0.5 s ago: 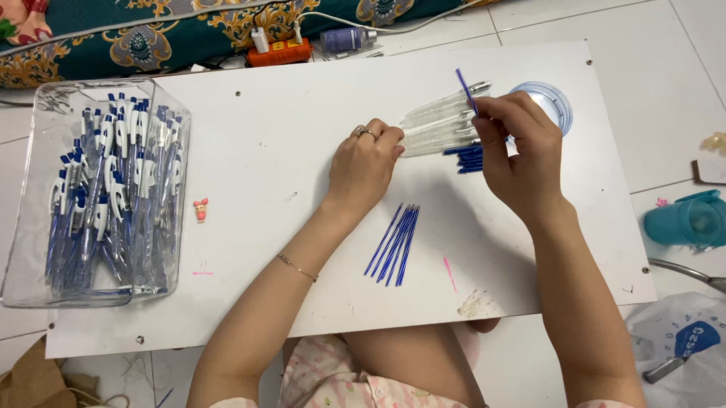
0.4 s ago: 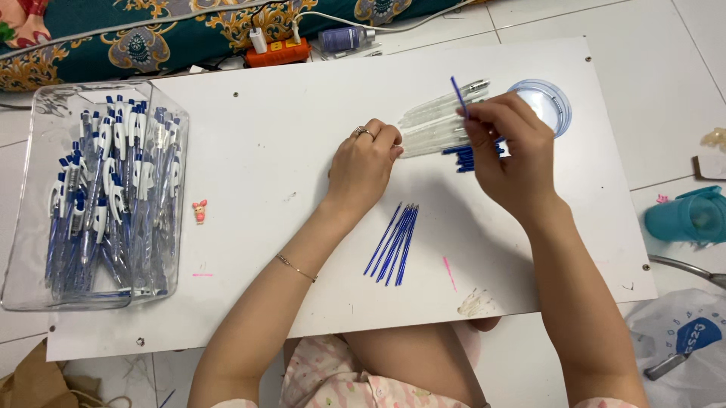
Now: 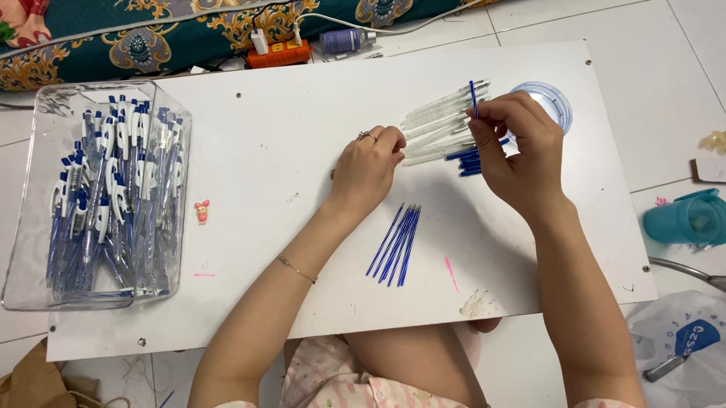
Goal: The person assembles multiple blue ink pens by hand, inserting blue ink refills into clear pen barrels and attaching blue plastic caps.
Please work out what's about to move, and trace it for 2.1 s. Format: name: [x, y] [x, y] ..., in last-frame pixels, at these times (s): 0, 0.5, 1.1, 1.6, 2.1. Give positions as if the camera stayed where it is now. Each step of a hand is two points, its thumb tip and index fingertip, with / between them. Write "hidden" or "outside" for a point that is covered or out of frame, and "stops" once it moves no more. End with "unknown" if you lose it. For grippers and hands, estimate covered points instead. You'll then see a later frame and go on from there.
blue ink refill: [474, 101] [565, 71] [571, 73] [517, 92] hidden
clear pen barrel: [440, 130] [442, 124] [446, 122] [446, 139] [395, 126]
left hand: [398, 153]/[400, 148] [380, 148]/[394, 143] [388, 152]/[401, 147] [410, 166]/[417, 164] [396, 159]/[404, 160]
right hand: [472, 115]/[472, 114] [524, 89]/[530, 93] [536, 81]/[542, 85] [478, 118]/[484, 111] [489, 183]/[476, 174]

